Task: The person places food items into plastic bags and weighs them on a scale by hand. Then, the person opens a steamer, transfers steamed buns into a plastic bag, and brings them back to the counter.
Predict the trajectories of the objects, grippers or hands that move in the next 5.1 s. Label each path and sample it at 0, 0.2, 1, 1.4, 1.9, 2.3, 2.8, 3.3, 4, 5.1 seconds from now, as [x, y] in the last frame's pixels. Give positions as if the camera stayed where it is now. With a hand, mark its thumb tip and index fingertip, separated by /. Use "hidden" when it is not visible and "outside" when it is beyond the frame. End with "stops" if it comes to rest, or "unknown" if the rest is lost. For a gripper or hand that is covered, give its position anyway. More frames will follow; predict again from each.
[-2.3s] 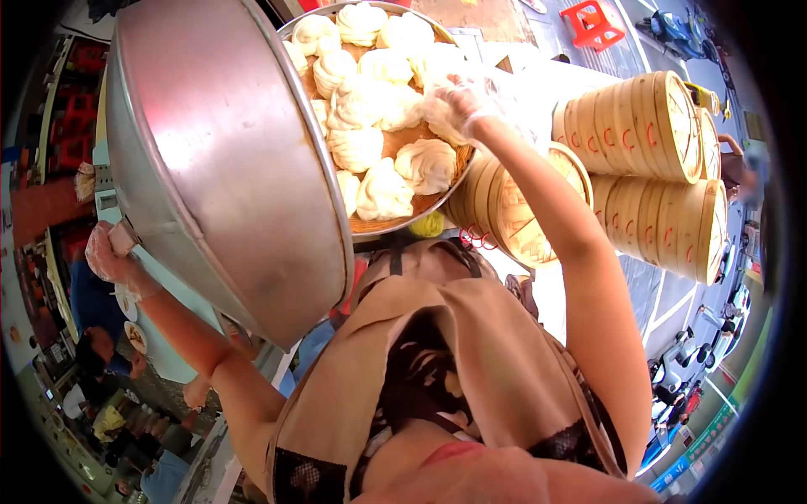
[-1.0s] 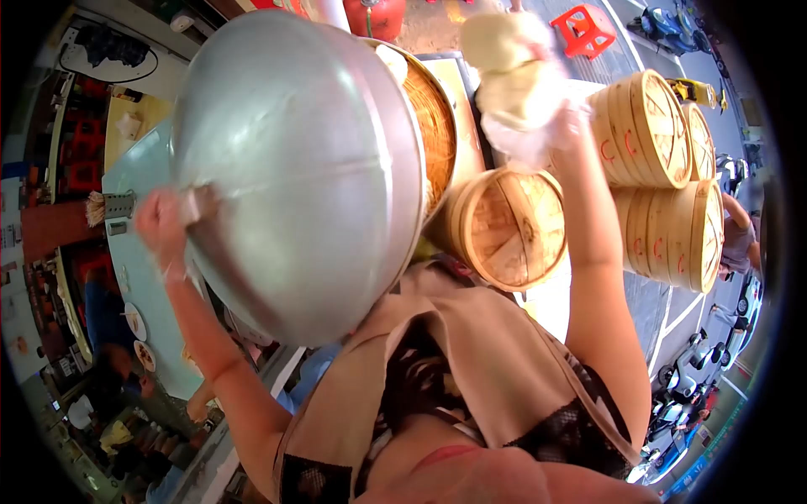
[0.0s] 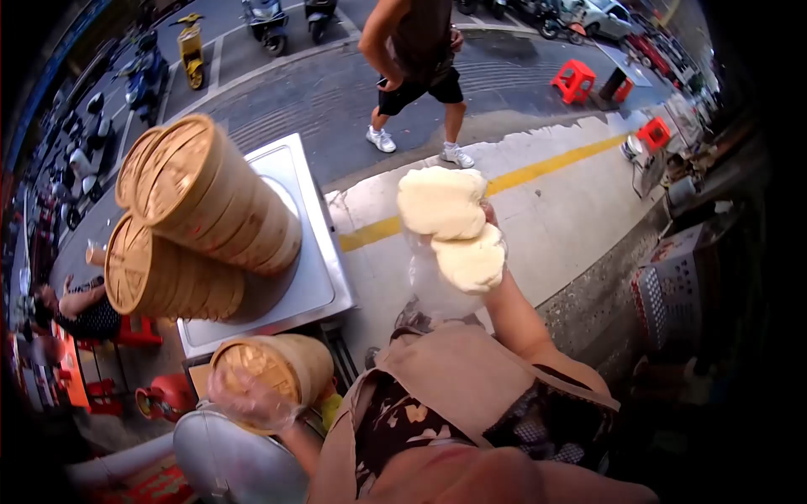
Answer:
two white steamed buns with clear plastic bag: [451, 233] [560, 207] [523, 96] [586, 101] [643, 118] [682, 158] [702, 174] [718, 192] [732, 207] [743, 277]
left hand: [236, 370]/[221, 372] [442, 207]/[435, 189] [508, 73]/[508, 76] [586, 86]/[592, 86] [643, 102]/[647, 103] [683, 151]/[685, 156] [703, 162]/[703, 162] [723, 189]/[722, 191] [738, 208]/[737, 209] [744, 275]/[743, 281]
right hand: [491, 201]/[435, 186] [595, 194]/[563, 168] [539, 92]/[518, 87] [593, 109]/[583, 108] [645, 118]/[644, 124] [686, 161]/[682, 164] [705, 175]/[701, 176] [720, 191]/[720, 196] [727, 209]/[728, 211] [744, 279]/[742, 280]

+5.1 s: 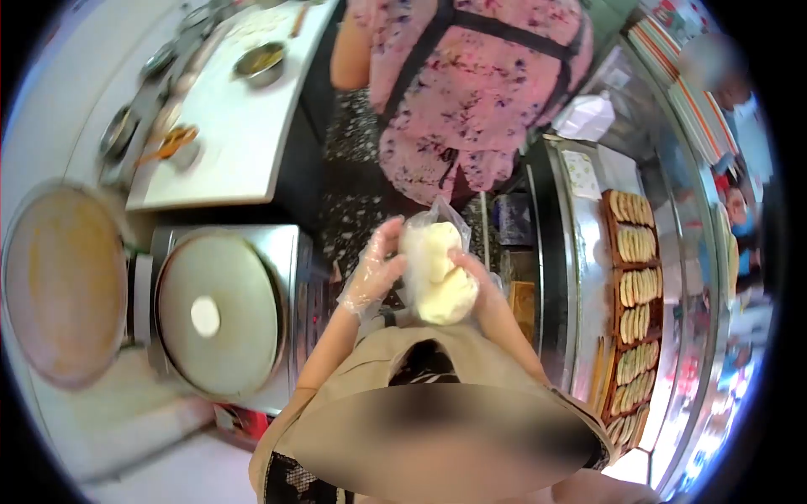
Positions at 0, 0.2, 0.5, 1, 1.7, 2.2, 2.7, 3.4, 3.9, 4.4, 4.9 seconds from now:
two white steamed buns with clear plastic bag: [436, 267] [500, 192] [555, 122] [544, 39] outside outside outside outside outside outside outside
left hand: [410, 257]/[401, 221] [475, 195]/[479, 171] [542, 122]/[541, 114] [509, 35]/[509, 36] outside outside outside outside outside outside outside
right hand: [454, 252]/[431, 248] [513, 210]/[491, 203] [552, 147]/[542, 145] [541, 58]/[528, 59] [520, 16]/[513, 18] outside outside/[517, 1] outside outside outside [497, 0]/[498, 1]

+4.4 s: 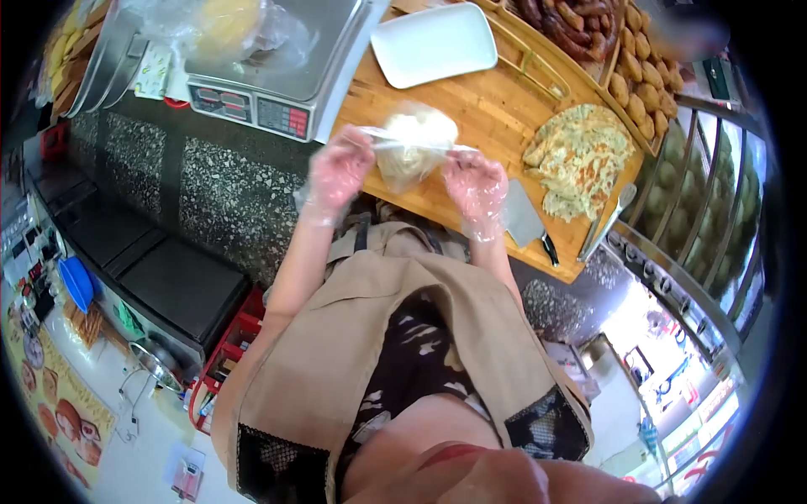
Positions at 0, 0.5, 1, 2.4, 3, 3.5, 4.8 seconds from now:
two white steamed buns with clear plastic bag: [414, 142] [395, 154] [347, 143] [264, 28] [269, 27] stops
clear plastic bag with yellow bun: [233, 25] [233, 25] [233, 25] [235, 27] [203, 26] stops
left hand: [350, 148]/[357, 135] [378, 104]/[377, 116] [387, 244]/[382, 234] [217, 28]/[227, 30] [131, 69]/[136, 65] [90, 124]/[93, 122] [102, 115]/[105, 115]
right hand: [486, 163]/[481, 164] [457, 185]/[461, 182] [343, 174]/[348, 160] [270, 40]/[296, 17] unknown

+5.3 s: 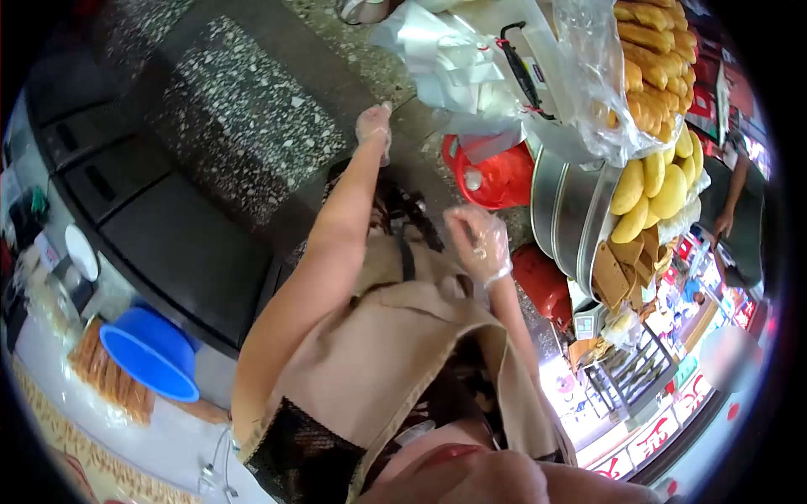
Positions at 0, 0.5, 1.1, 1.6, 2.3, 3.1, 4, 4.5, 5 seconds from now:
large clear plastic carrier bag: [429, 63] [417, 88] [451, 157] [571, 295] [557, 381] [605, 368] [598, 362] [605, 353] [609, 351]
left hand: [390, 102]/[387, 108] [394, 106]/[399, 114] [454, 242]/[462, 236] [450, 67]/[451, 64] [614, 346]/[599, 377] [608, 370]/[608, 368] [612, 355]/[613, 355] [605, 341]/[606, 336] [631, 340]/[635, 337]
right hand: [455, 221]/[454, 217] [450, 237]/[450, 233] [459, 172]/[461, 155] [600, 331]/[577, 306] [535, 407]/[543, 402] [582, 391]/[583, 390] [600, 368]/[602, 364] [623, 366]/[629, 363] [627, 344]/[632, 342]

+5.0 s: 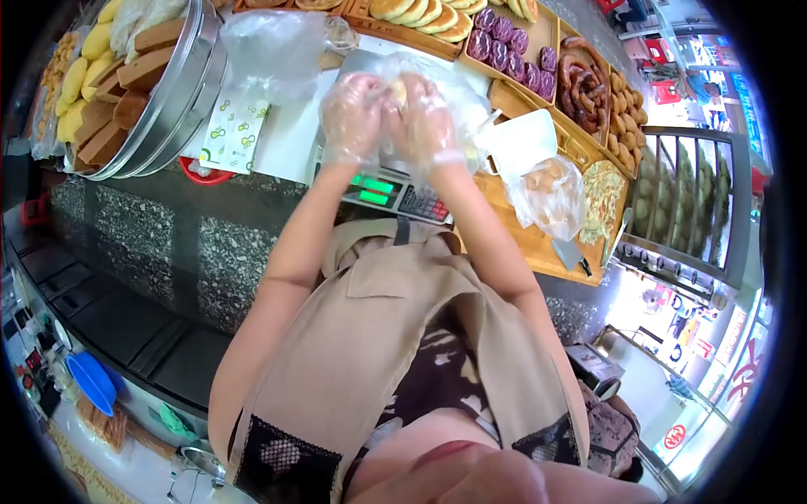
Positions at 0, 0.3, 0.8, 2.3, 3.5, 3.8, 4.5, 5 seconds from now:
two white steamed buns with clear plastic bag: [464, 120] [464, 120] [464, 120] [464, 120] [464, 120] [454, 136] [516, 218] [503, 197]
clear plastic bag with yellow bun: [401, 103] [401, 108] [389, 102] [604, 208] [549, 209] stops
large clear plastic carrier bag: [549, 195] [549, 195] [549, 195] [526, 206] [551, 207] [549, 207] [570, 217] [536, 201]
left hand: [384, 94]/[367, 76] [312, 98]/[313, 106] [332, 92]/[326, 99] [513, 177]/[504, 173] [520, 191]/[518, 198] [493, 206]/[491, 213] [538, 193]/[535, 199] [491, 168]/[491, 157]
right hand: [389, 113]/[399, 95] [428, 94]/[428, 88] [417, 87]/[431, 65] [673, 229]/[662, 221] [584, 211]/[595, 213] [467, 145]/[476, 122] [532, 218]/[525, 218] [543, 203]/[542, 208]

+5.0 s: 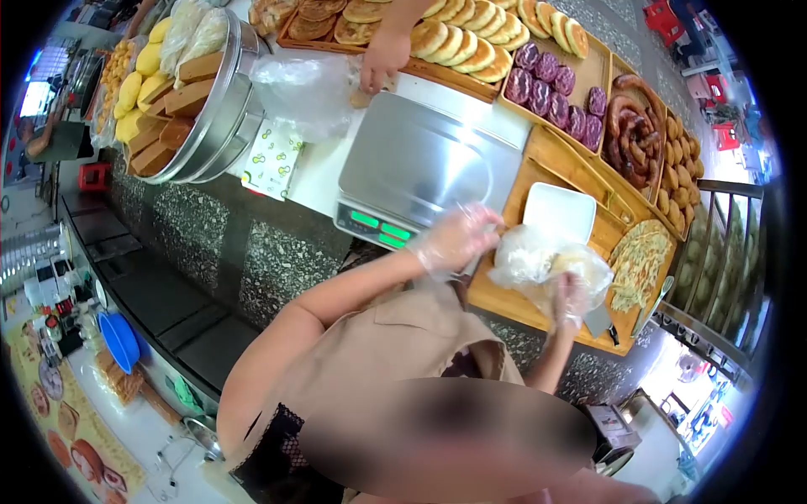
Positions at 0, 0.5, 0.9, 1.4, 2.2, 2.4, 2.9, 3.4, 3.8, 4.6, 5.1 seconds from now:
two white steamed buns with clear plastic bag: [521, 257] [521, 257] [521, 257] [521, 257] [521, 257] [530, 264] [520, 275] [526, 281] [526, 319] [361, 164] [332, 101]
clear plastic bag with yellow bun: [577, 270] [577, 270] [577, 270] [577, 270] [577, 270] [579, 284] [581, 290] [584, 295] [564, 277] [450, 187] [428, 117]
large clear plastic carrier bag: [555, 267] [548, 266] [548, 266] [548, 266] [557, 284] [559, 281] [546, 283] [563, 292] [573, 319] [430, 168] [359, 88]
small clear bag of flat pastries: [366, 91] [366, 91] [338, 41] [568, 190] [565, 287] [568, 284] [558, 293] [568, 300] [569, 333] [390, 189] [361, 105]
left hand: [492, 236]/[495, 223] [335, 104]/[332, 93] [333, 112]/[326, 93] [436, 200]/[444, 193] [539, 307]/[535, 306] [533, 294]/[531, 296] [546, 306]/[543, 305] [531, 299]/[528, 301] [598, 316]/[600, 318] [361, 43]/[369, 47] [386, 129]/[425, 79]
right hand: [562, 271]/[562, 275] [361, 101]/[375, 90] [347, 43]/[361, 37] [615, 219]/[614, 214] [598, 295]/[626, 298] [608, 300]/[609, 300] [595, 274]/[616, 260] [618, 322]/[613, 324] [672, 334]/[662, 345] [663, 216]/[636, 184] [378, 76]/[401, 72]

